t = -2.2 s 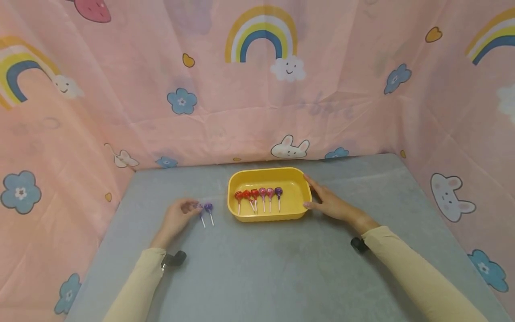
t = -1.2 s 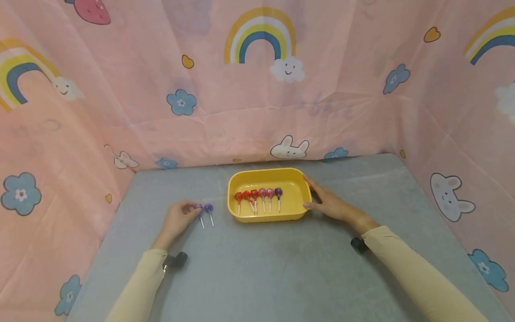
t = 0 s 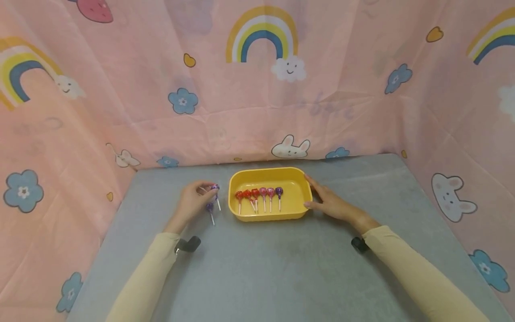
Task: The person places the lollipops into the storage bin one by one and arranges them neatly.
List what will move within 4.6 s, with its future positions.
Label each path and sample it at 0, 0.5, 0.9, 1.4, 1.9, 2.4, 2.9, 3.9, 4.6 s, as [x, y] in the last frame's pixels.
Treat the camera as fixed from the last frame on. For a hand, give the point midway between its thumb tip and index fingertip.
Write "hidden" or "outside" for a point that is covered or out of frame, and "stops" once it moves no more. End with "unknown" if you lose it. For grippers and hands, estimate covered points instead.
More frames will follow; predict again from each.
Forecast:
purple lollipop: [216, 191] [231, 184] [238, 182] [249, 180] [263, 180] [272, 181] [278, 182] [284, 183] [285, 186]
left hand: [224, 188] [240, 180] [247, 178] [258, 175] [272, 176] [280, 176] [286, 178] [292, 180] [293, 181]

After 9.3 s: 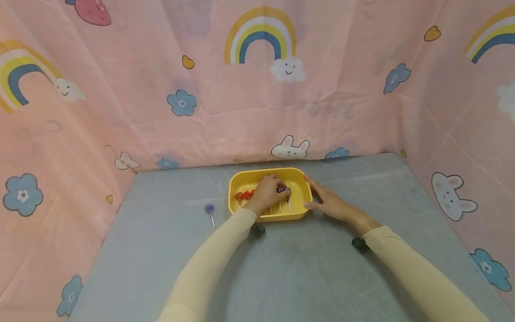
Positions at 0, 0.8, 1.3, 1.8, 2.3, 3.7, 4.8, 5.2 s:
purple lollipop: [210, 211] [210, 211] [210, 211] [210, 211] [210, 211] [210, 210] [219, 194] [230, 189]
left hand: [294, 190] [295, 190] [293, 187] [267, 181] [236, 187] [219, 206] [227, 190] [238, 185]

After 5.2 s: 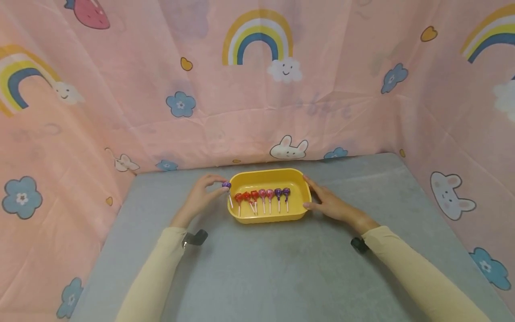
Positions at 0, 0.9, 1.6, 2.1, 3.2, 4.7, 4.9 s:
purple lollipop: [228, 189] [243, 181] [256, 177] [270, 177] [293, 184] [297, 190] [298, 191]
left hand: [236, 186] [251, 177] [263, 172] [277, 172] [300, 179] [305, 185] [306, 187]

